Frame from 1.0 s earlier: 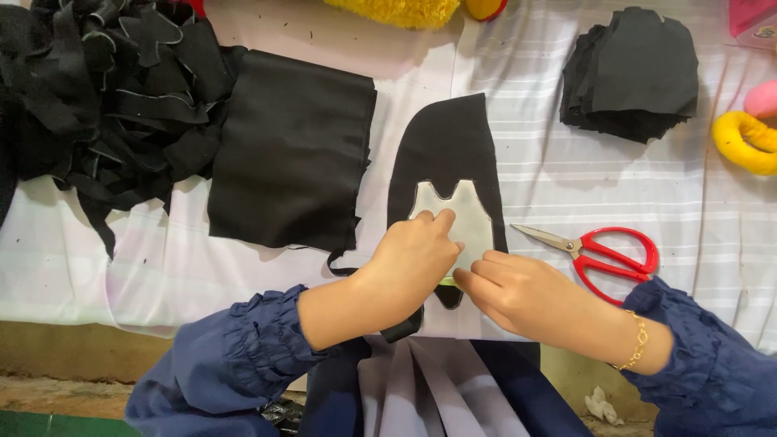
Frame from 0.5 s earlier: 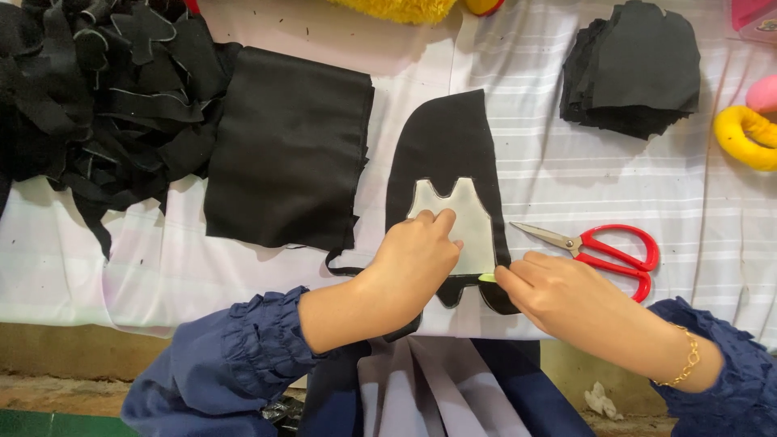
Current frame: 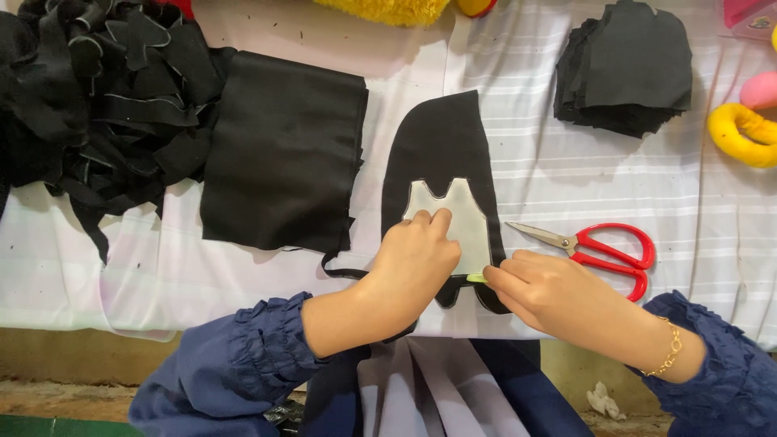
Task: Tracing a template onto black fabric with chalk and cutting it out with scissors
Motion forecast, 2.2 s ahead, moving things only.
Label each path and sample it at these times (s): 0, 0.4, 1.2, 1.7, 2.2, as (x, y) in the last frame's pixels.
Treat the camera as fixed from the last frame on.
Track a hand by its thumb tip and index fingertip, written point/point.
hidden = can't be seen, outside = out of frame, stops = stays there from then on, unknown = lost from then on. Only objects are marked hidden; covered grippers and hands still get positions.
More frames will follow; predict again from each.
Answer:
yellow-green tailor's chalk: (477, 278) (504, 256) (509, 264) (534, 220) (531, 171)
white vest-shaped template: (447, 228) (447, 228) (447, 228) (447, 228) (466, 212)
left hand: (403, 269)/(429, 274) (422, 258)/(432, 270) (444, 270)/(446, 247) (421, 249)/(442, 271) (483, 260)/(485, 244)
right hand: (498, 284)/(504, 285) (512, 268)/(538, 285) (506, 267)/(538, 292) (534, 223)/(571, 246) (493, 218)/(484, 178)

